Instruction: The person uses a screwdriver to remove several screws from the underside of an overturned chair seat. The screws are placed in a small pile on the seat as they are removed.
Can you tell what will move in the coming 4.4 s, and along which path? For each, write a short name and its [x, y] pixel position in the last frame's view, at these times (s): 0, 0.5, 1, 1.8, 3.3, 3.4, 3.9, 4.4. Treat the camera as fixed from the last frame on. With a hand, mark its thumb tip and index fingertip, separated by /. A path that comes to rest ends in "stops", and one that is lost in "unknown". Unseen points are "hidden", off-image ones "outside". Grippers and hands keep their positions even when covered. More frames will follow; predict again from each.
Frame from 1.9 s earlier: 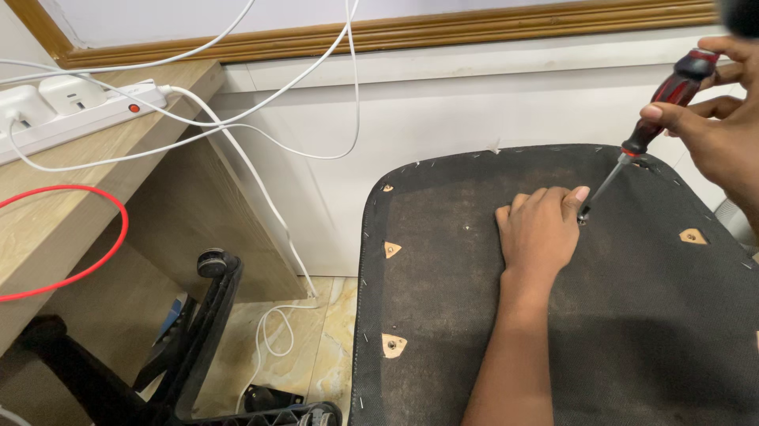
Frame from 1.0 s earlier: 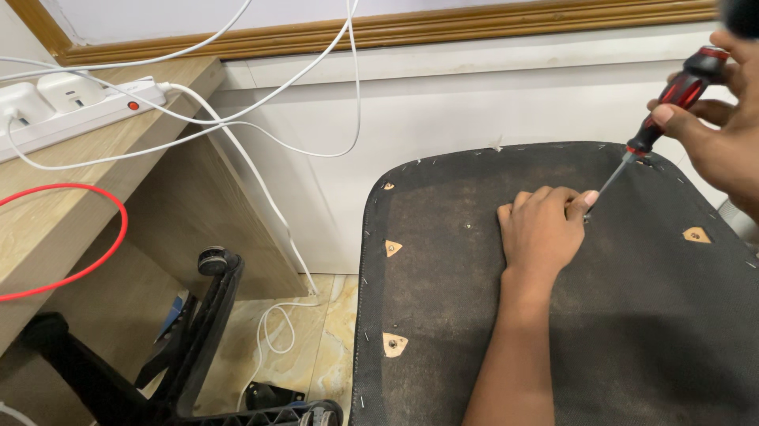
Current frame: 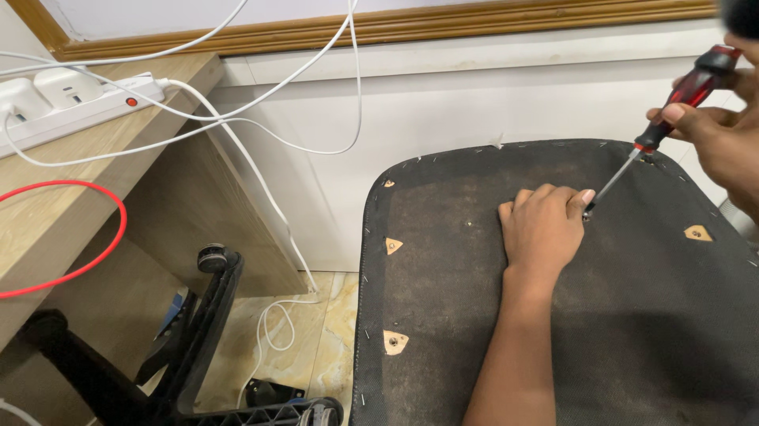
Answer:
left hand: [588, 191]/[578, 205] [586, 194]/[577, 208] [575, 197]/[573, 201] [563, 208]/[572, 195] stops
right hand: [672, 109]/[720, 62] [681, 103]/[735, 46] [670, 108]/[740, 46] [677, 106]/[737, 48] [661, 125]/[727, 50] [663, 126]/[731, 57] [670, 119]/[730, 57] [661, 130]/[734, 49]

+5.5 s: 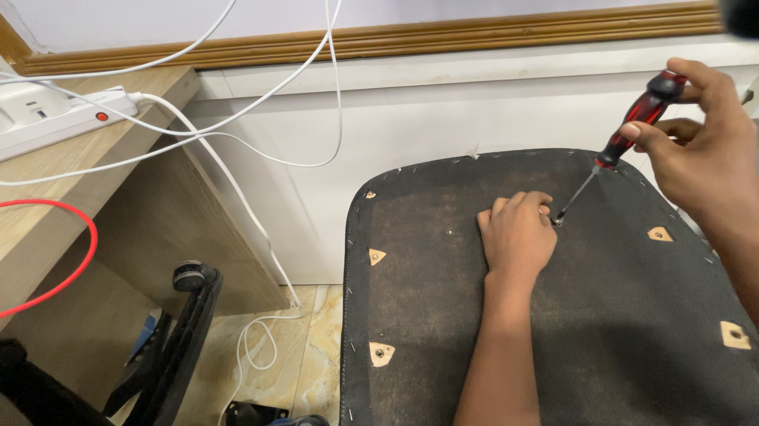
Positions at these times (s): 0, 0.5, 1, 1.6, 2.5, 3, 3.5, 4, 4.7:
red and black screwdriver: [620, 142] [621, 141] [625, 143] [628, 145] [627, 144] [632, 148] [638, 153] stops
right hand: [631, 133]/[679, 69] [635, 127]/[672, 57] [635, 131]/[692, 75] [637, 134]/[699, 79] [641, 134]/[698, 80] [646, 128]/[705, 84] [664, 136]/[717, 88] [654, 142]/[710, 91] [654, 142]/[706, 85]

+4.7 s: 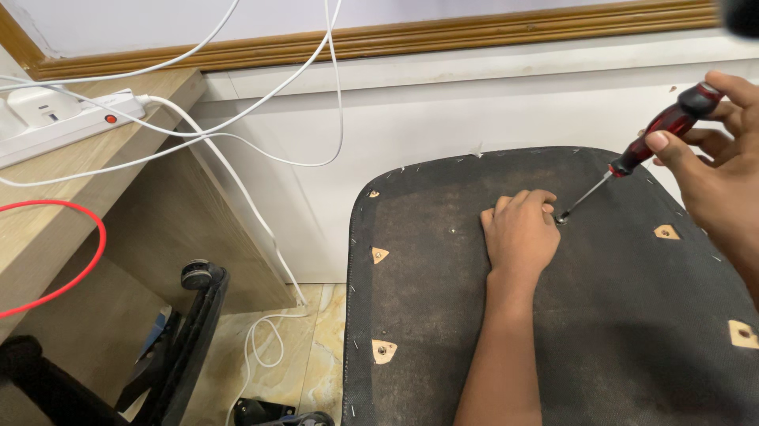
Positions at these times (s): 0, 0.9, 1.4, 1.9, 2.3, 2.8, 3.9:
red and black screwdriver: [639, 150] [647, 153] [644, 153] [653, 161] [659, 177] [667, 178] [679, 171]
right hand: [660, 136]/[713, 78] [663, 145]/[732, 85] [676, 142]/[730, 84] [676, 148]/[741, 97] [680, 166]/[758, 131] [681, 169]/outside [715, 158]/outside

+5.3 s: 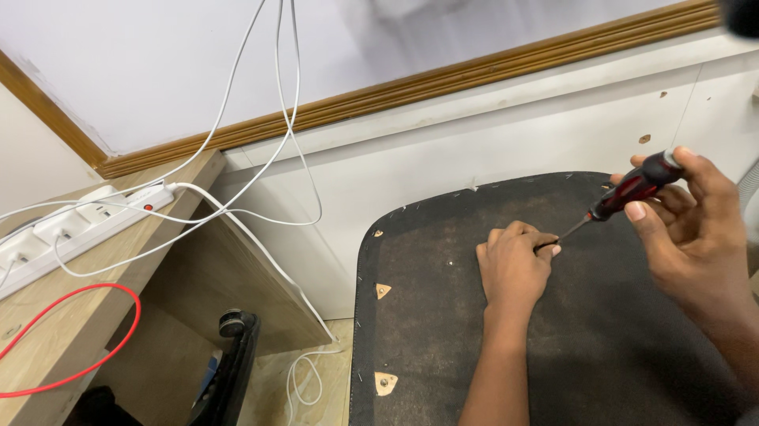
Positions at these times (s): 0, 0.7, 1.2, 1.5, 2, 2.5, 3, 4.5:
red and black screwdriver: [613, 202] [622, 202] [626, 199] [614, 202] [614, 202] [623, 205] [613, 190] [572, 159]
left hand: [557, 247]/[553, 242] [545, 248]/[549, 235] [539, 241]/[542, 237] [538, 241]/[541, 237] [538, 241]/[541, 236] [539, 241]/[541, 237] [537, 241]/[540, 234] [545, 240]/[550, 233]
right hand: [638, 211]/[671, 157] [637, 193]/[685, 136] [652, 197]/[711, 142] [638, 202]/[691, 151] [637, 204]/[687, 153] [638, 197]/[692, 144] [632, 184]/[688, 124] [567, 138]/[591, 82]

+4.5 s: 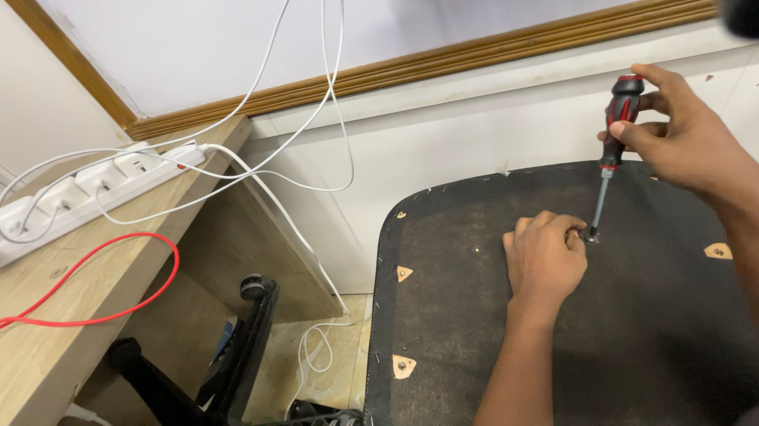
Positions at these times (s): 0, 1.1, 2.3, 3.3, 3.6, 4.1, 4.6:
right hand: [611, 127]/[643, 67] [619, 138]/[665, 83] [629, 134]/[661, 78] [645, 129]/[683, 85] [635, 129]/[656, 67] [624, 137]/[661, 79] [635, 126]/[662, 70]

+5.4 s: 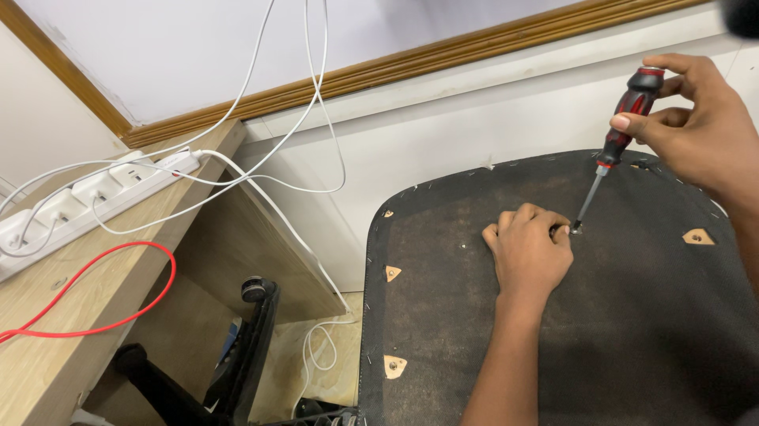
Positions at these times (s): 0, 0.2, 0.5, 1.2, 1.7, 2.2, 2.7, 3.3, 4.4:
left hand: [563, 231]/[565, 227] [569, 235]/[568, 230] [565, 236]/[569, 228] [559, 233]/[568, 229] [550, 235]/[549, 207] [571, 237]/[569, 225] stops
right hand: [625, 124]/[661, 69] [632, 116]/[646, 57] [640, 113]/[654, 61] [624, 116]/[645, 69] [625, 121]/[663, 71] [628, 124]/[669, 73] [621, 124]/[653, 60] stops

